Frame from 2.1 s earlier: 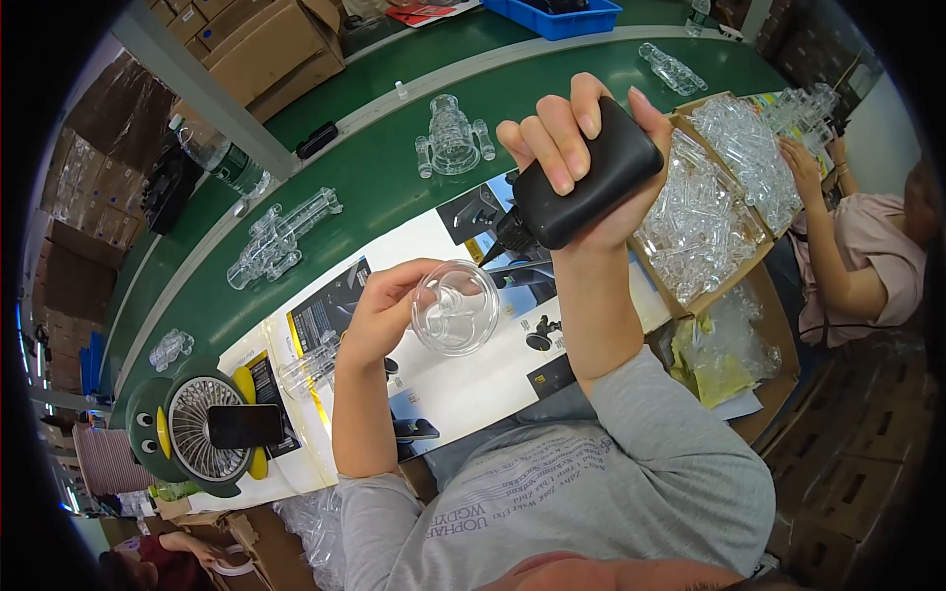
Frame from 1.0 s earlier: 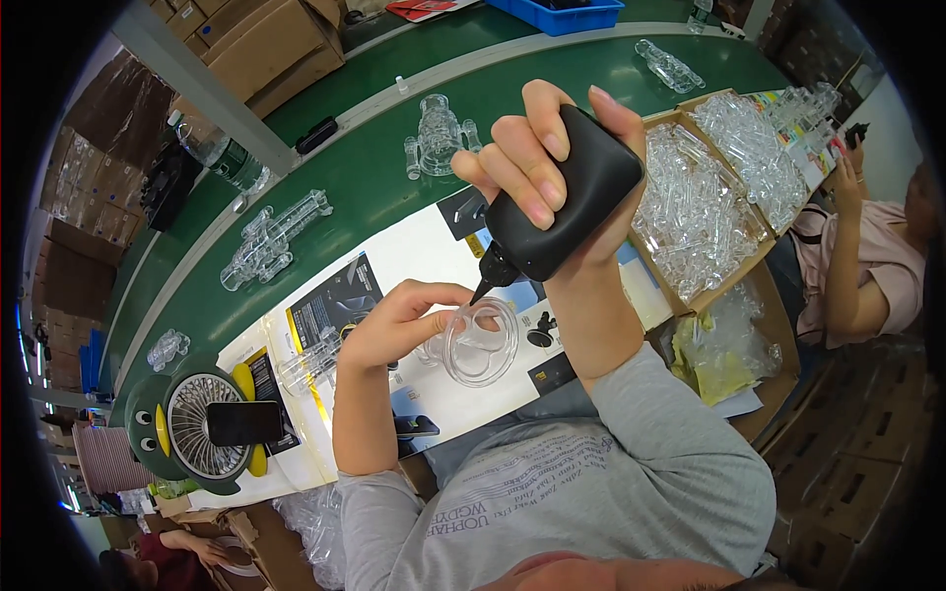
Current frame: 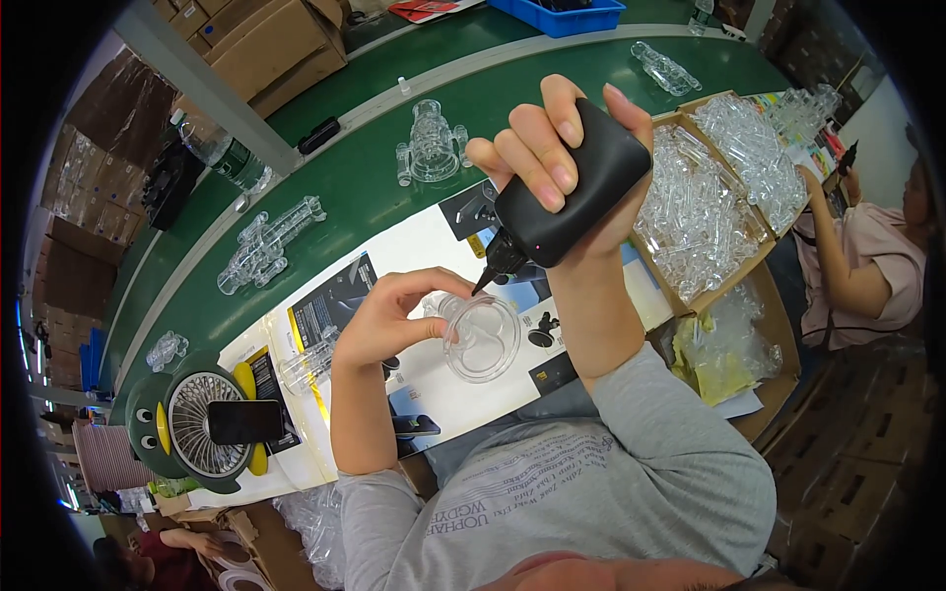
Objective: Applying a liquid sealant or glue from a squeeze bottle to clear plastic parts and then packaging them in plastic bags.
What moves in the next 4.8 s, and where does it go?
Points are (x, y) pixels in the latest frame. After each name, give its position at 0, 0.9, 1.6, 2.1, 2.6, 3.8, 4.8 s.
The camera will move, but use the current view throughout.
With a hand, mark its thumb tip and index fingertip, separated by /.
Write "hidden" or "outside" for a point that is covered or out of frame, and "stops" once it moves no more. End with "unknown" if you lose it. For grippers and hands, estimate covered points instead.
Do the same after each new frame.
black squeeze bottle: (569, 188) (468, 219) (479, 211) stops
clear plastic flanged tube: (475, 334) (299, 257) (411, 152) (413, 166) (383, 329) (400, 332) (377, 317)
clear plastic body with side tubes: (432, 145) (432, 145) (404, 174) (372, 165) (284, 255) (276, 316) (283, 315)
left hand: (458, 336)/(469, 295) (282, 240)/(275, 216) (297, 229)/(281, 203) (279, 234)/(273, 211) (226, 259)/(235, 238) (197, 319)/(213, 253) (202, 334)/(201, 266)
right hand: (620, 89)/(589, 138) (458, 230)/(457, 215) (392, 151)/(390, 154) (409, 171)/(400, 169) (400, 314)/(374, 284) (388, 329)/(389, 328) (383, 354)/(369, 304)

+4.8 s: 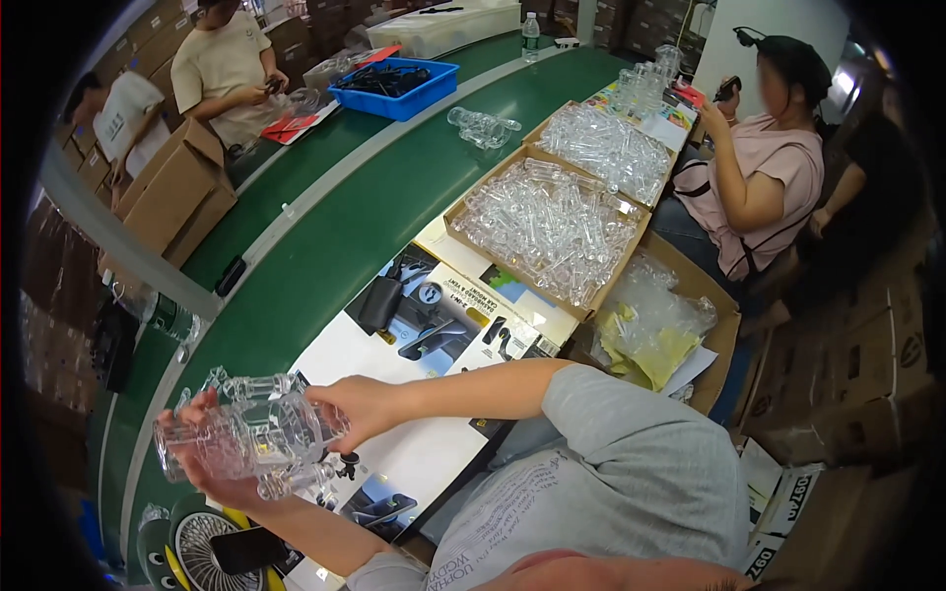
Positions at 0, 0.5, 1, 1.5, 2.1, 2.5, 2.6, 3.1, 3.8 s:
black squeeze bottle: (381, 301) (381, 301) (381, 301) (381, 301) (381, 301) (374, 314) (375, 317) (314, 277) (355, 230)
clear plastic flanged tube: (319, 418) (330, 434) (318, 430) (351, 244) (351, 229) (319, 265) stops
clear plastic body with side tubes: (244, 433) (250, 445) (244, 451) (305, 277) (318, 263) (288, 292) stops
clear plastic flanged tube: (276, 481) (276, 481) (276, 481) (276, 481) (276, 481) (276, 481) (276, 481) (274, 476) (221, 388)
left hand: (184, 461)/(168, 407) (180, 456)/(169, 397) (184, 495)/(166, 434) (161, 460)/(140, 452) (181, 423)/(170, 410) (257, 467)/(230, 449) (282, 490)/(245, 467) (292, 493)/(264, 475) (239, 376)/(192, 346)
right hand: (340, 451)/(314, 413) (337, 457)/(315, 423) (333, 452)/(307, 409) (374, 250)/(358, 226) (382, 219)/(359, 207) (407, 305)/(366, 306) (408, 305)/(366, 311) (336, 294)/(311, 263) (393, 155)/(354, 187)

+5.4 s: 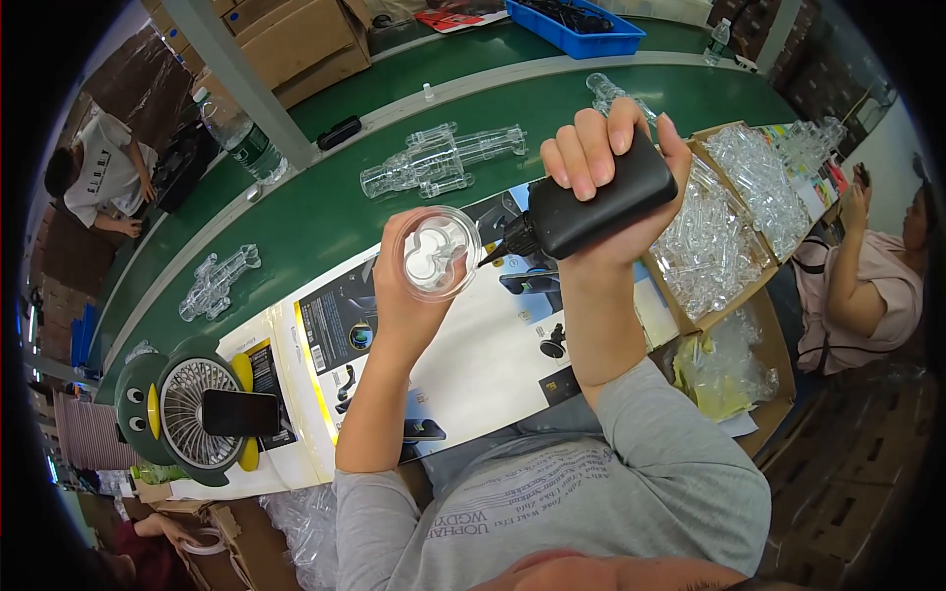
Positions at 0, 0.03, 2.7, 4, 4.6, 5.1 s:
black squeeze bottle: (596, 197) (596, 197) (619, 180) stops
clear plastic flanged tube: (436, 254) (436, 254) (454, 247) (464, 285) (477, 308) (488, 321)
left hand: (461, 255)/(432, 213) (462, 255)/(433, 214) (443, 274)/(427, 218) (434, 282)/(452, 247) (447, 297)/(471, 272) (462, 309)/(483, 289)

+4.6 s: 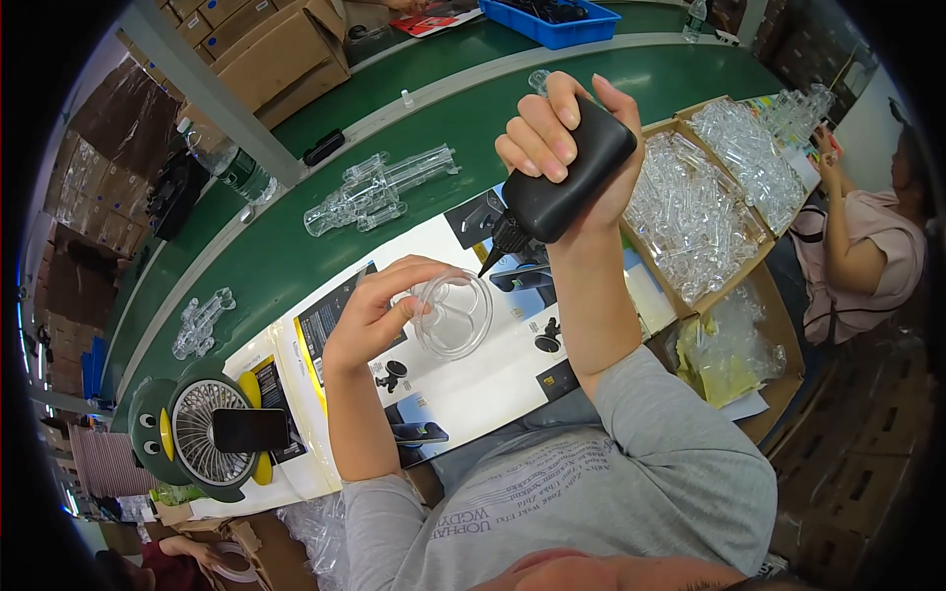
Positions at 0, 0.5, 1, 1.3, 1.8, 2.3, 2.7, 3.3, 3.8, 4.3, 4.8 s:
black squeeze bottle: (567, 174) (563, 177) (558, 184) (554, 190) (537, 206) (532, 207) (528, 208) (472, 141) (405, 243) (395, 254) (379, 273)
clear plastic flanged tube: (448, 312) (460, 324) (466, 330) (470, 336) (474, 343) (475, 343) (472, 335) (337, 266) (311, 274) (401, 236) (538, 111)
clear plastic body with side tubes: (542, 81) (542, 81) (542, 81) (542, 81) (542, 81) (542, 81) (542, 81) (542, 81) (542, 81) (542, 81) (509, 122)
left hand: (429, 301)/(453, 274) (445, 312)/(467, 290) (450, 320)/(471, 296) (453, 324)/(473, 298) (458, 330)/(472, 312) (464, 331)/(466, 322) (458, 329)/(467, 304) (325, 266)/(332, 236) (291, 276)/(298, 240) (384, 255)/(361, 213) (309, 237)/(298, 206)

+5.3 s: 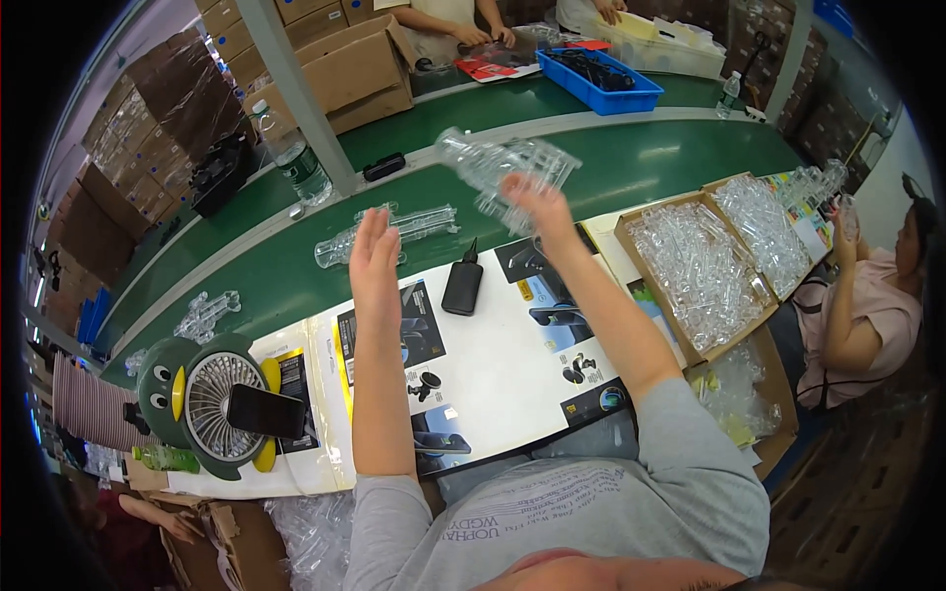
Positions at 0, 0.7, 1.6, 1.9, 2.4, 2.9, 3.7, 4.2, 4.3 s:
clear plastic flanged tube: (542, 173) (474, 304) (487, 327) (476, 319) (492, 323) (500, 306) (591, 172) (562, 182) (562, 182)
clear plastic body with side tubes: (492, 173) (342, 287) (398, 291) (407, 300) (412, 308) (403, 306) (529, 187) (503, 191) (503, 191)
left hand: (386, 230)/(376, 209) (252, 257)/(272, 245) (309, 251)/(317, 217) (347, 287)/(314, 231) (364, 302)/(321, 238) (395, 285)/(339, 233) (269, 284)/(242, 260) (274, 315)/(239, 286) (267, 356)/(225, 327)
right hand: (514, 196)/(510, 179) (465, 341)/(465, 287) (473, 361)/(467, 327) (473, 348)/(471, 300) (488, 356)/(473, 307) (485, 340)/(481, 299) (582, 187)/(568, 166) (559, 180)/(535, 159) (521, 225)/(485, 213)

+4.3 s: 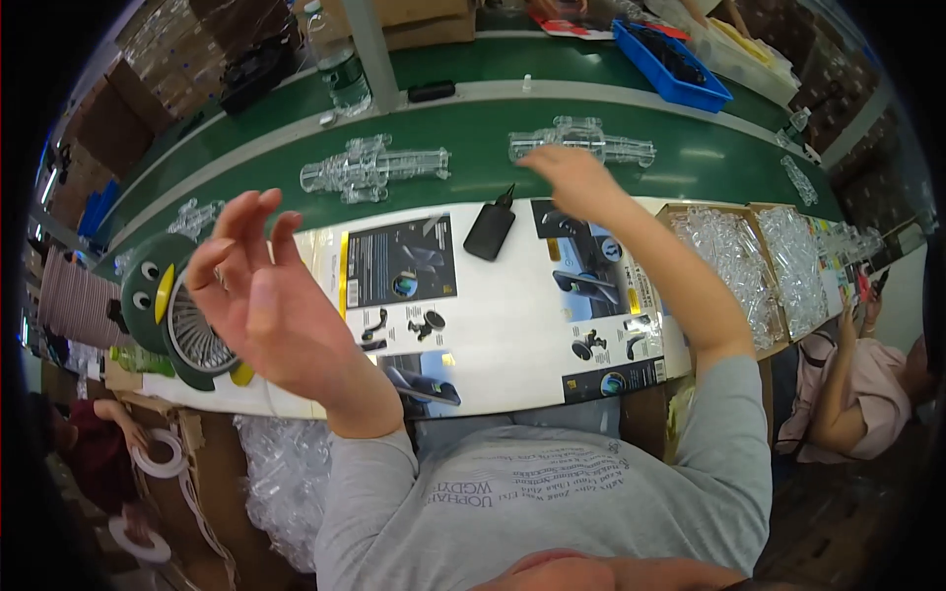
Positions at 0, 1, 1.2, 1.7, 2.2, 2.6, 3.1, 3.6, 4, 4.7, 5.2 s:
black squeeze bottle: (489, 229) (525, 146) (483, 189) (517, 245) stops
clear plastic tube in plastic bag: hidden hidden hidden (332, 467) (323, 474) (339, 491) (401, 447) (394, 451) (386, 447) (376, 465) (372, 482)
left hand: (260, 278)/(216, 237) (377, 447)/(360, 434) (366, 456)/(353, 449) (306, 470)/(303, 482) (303, 467)/(311, 483) (332, 487)/(336, 498) (352, 493)/(346, 495) (322, 492)/(319, 497) (323, 476)/(318, 484) (354, 477)/(353, 478) (292, 490)/(293, 485)
right hand: (562, 183)/(528, 161) (490, 162)/(508, 94) (491, 216)/(473, 158) (508, 269)/(471, 231) (451, 459)/(422, 454) (411, 489)/(358, 445) (388, 450)/(371, 447) (413, 451)/(399, 440) (404, 463)/(390, 438) (394, 463)/(376, 458) (375, 464)/(360, 464)

